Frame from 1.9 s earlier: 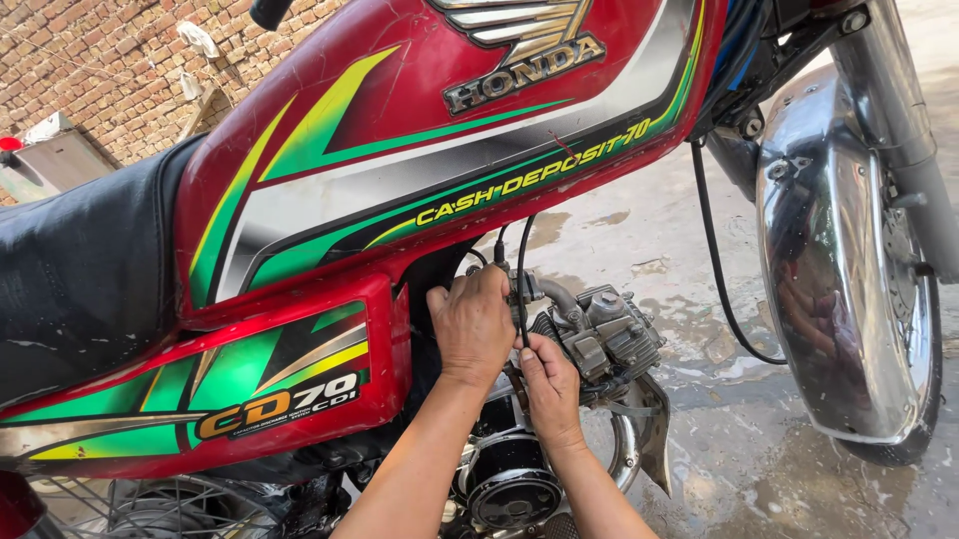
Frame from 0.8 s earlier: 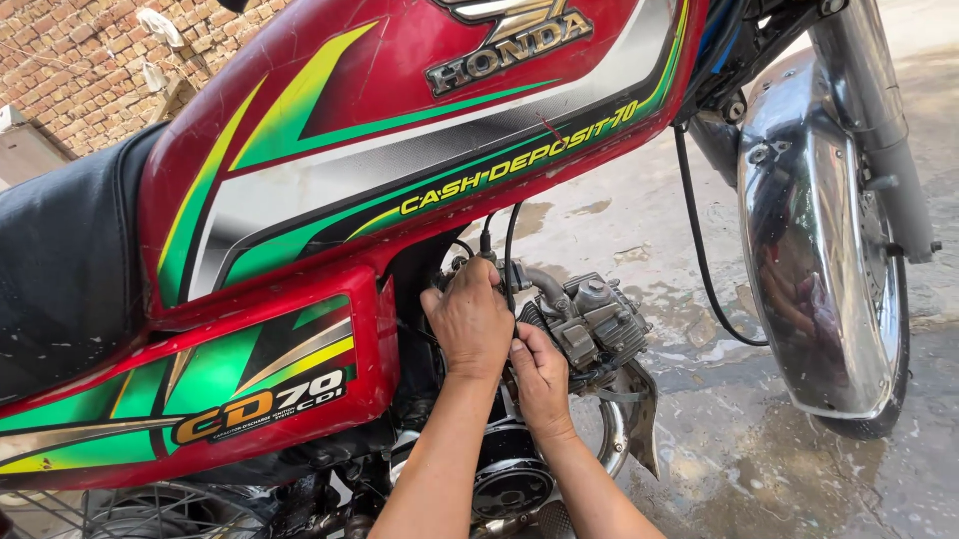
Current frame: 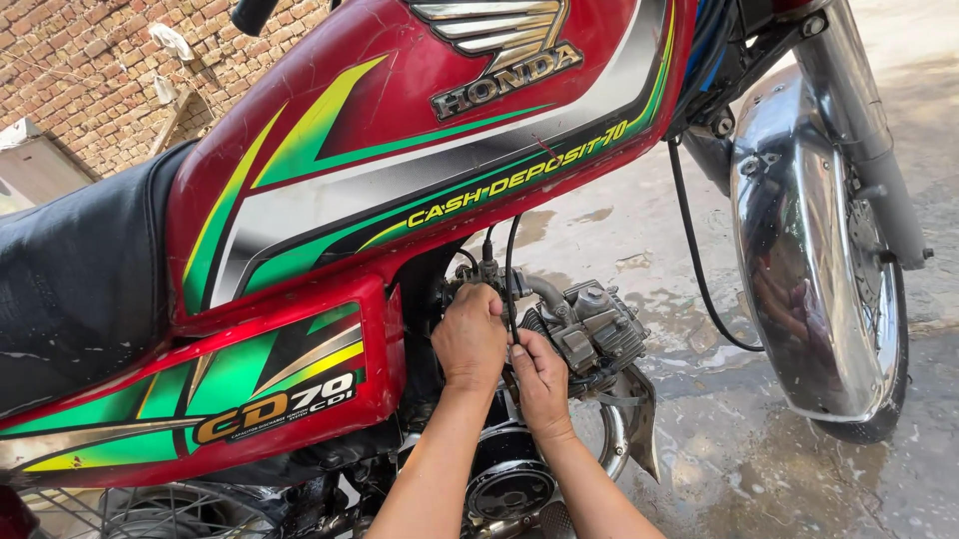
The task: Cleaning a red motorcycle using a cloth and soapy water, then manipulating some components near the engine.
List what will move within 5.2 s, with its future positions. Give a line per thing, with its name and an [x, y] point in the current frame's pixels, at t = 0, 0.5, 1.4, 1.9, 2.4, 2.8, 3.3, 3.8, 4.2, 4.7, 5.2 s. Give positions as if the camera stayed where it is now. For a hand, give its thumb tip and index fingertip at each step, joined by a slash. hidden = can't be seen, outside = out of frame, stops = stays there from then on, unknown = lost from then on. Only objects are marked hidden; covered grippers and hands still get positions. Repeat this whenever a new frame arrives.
small steel wool scrubber: hidden hidden hidden hidden outside [575, 536] [583, 411] hidden hidden hidden [599, 437]
left hand: [488, 304]/[491, 305] [495, 329]/[495, 329] [514, 437]/[527, 435] [517, 433]/[527, 431] outside outside outside outside outside outside outside
right hand: [515, 346]/[506, 338] [519, 355]/[511, 331] [590, 383]/[603, 351] [616, 393]/[630, 358] outside/[579, 518] outside/[591, 519] [586, 432]/[584, 419] [561, 458]/[563, 459] [554, 478]/[550, 472] [562, 502]/[562, 494] [598, 453]/[603, 450]

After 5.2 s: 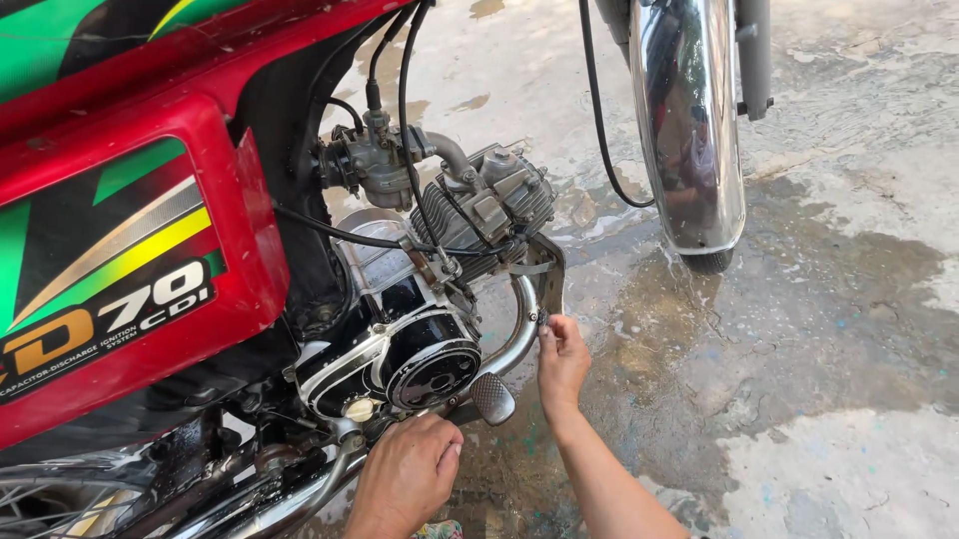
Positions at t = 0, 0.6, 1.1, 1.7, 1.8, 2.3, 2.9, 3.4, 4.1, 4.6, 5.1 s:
small steel wool scrubber: [541, 319] [542, 314] [542, 289] [542, 299] [542, 300] [543, 308] [530, 286] [529, 279] [537, 286] [531, 275] [541, 279]
right hand: [542, 335]/[546, 330] [543, 320]/[548, 319] [538, 308]/[537, 303] [504, 350]/[514, 313] [504, 362]/[515, 326] [541, 317]/[548, 303] [499, 315]/[532, 285] [485, 326]/[530, 284] [548, 285]/[553, 268] [523, 276]/[531, 265] [548, 274]/[549, 264]

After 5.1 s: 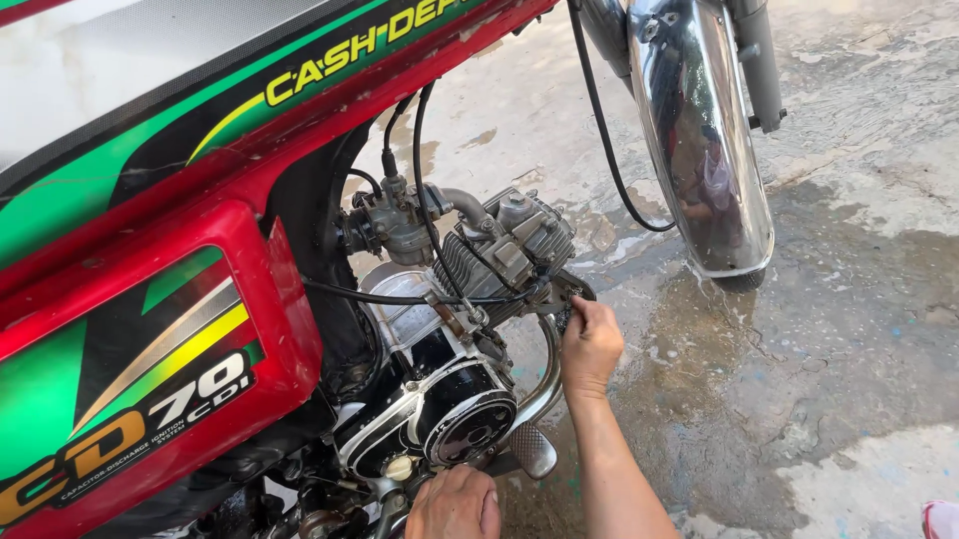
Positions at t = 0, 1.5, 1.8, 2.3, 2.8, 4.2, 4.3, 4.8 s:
small steel wool scrubber: [565, 316] [536, 303] [543, 303] [581, 310] [567, 319] hidden hidden hidden
right hand: [572, 310]/[572, 300] [535, 313]/[535, 310] [536, 313]/[541, 310] [575, 315]/[575, 315] [571, 311]/[572, 310] [533, 306]/[538, 302] stops

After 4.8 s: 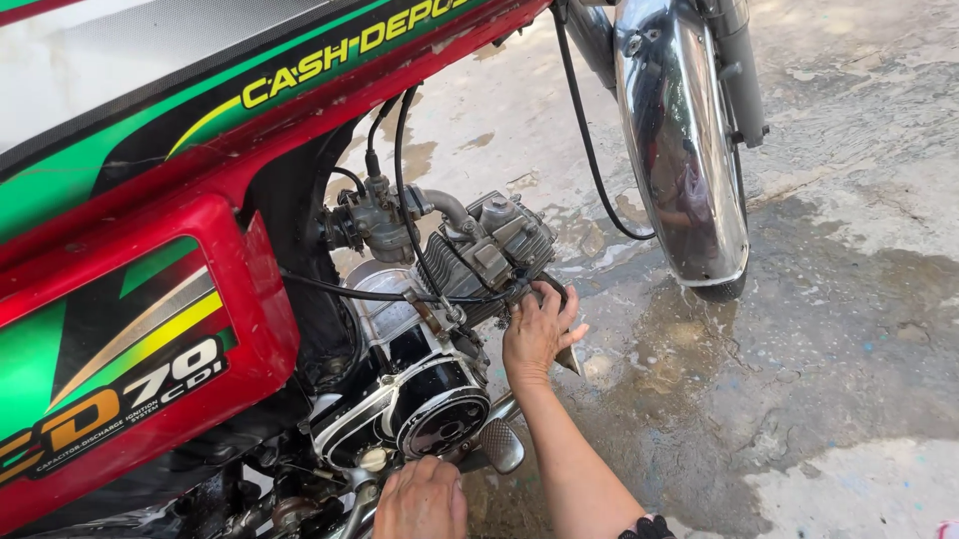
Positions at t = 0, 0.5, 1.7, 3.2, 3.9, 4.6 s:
small steel wool scrubber: hidden hidden hidden [543, 373] [550, 350] [535, 344]
right hand: [512, 308]/[516, 305] [517, 316]/[517, 311] [534, 398]/[515, 380] [550, 378]/[551, 373] [553, 346]/[553, 344] [532, 347]/[534, 342]

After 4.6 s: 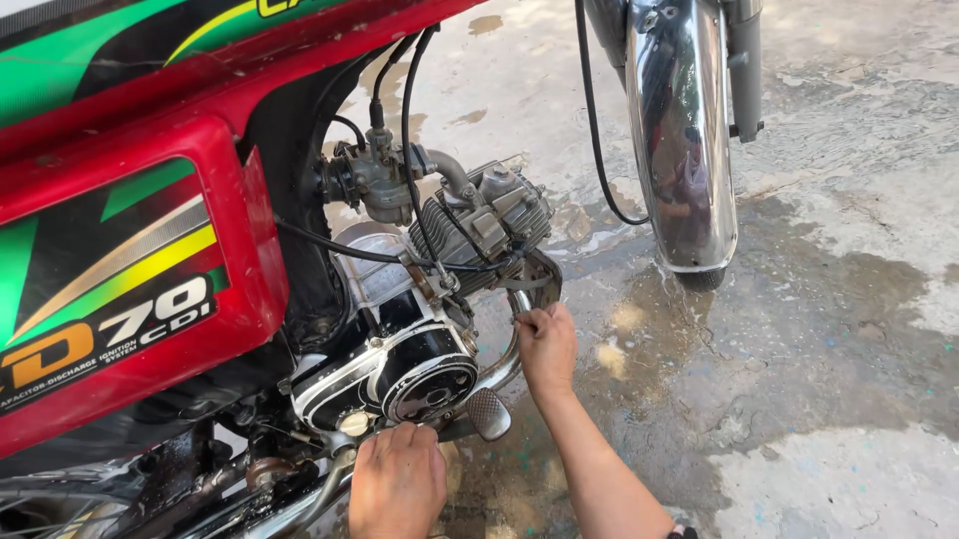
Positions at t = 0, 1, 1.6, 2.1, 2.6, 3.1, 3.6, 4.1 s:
small steel wool scrubber: [523, 320] [513, 352] hidden hidden [527, 348] [522, 342] stops
right hand: [519, 322]/[521, 318] [508, 358]/[510, 351] [477, 401]/[479, 390] [524, 370]/[521, 368] [532, 356]/[534, 349] [517, 348]/[519, 346] stops

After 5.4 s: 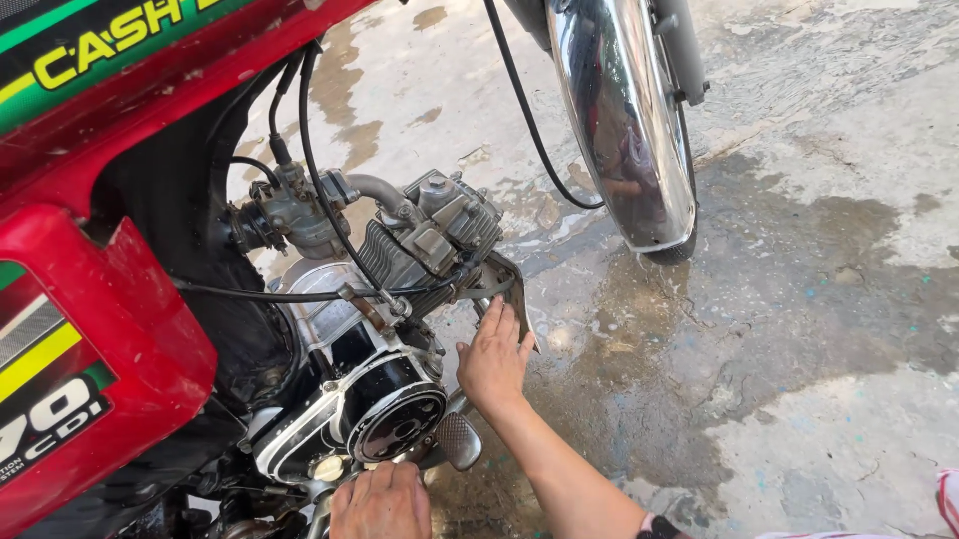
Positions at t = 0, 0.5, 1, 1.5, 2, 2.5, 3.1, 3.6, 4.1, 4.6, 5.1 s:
left hand: [415, 486]/[409, 470] [417, 486]/[409, 470] [420, 486]/[412, 470] [419, 480]/[413, 470] [422, 476]/[413, 472] [415, 481]/[406, 479] [417, 481]/[408, 485] [416, 480]/[406, 487] [424, 485]/[413, 489] outside [456, 465]/[439, 409]
right hand: [458, 342]/[503, 291] [460, 331]/[508, 299] [486, 311]/[512, 305] [478, 312]/[514, 300] [486, 393]/[467, 401] [558, 358]/[540, 346] [502, 398]/[470, 372] [512, 395]/[471, 373] [503, 403]/[468, 377] [500, 394]/[459, 383] [508, 378]/[475, 364]

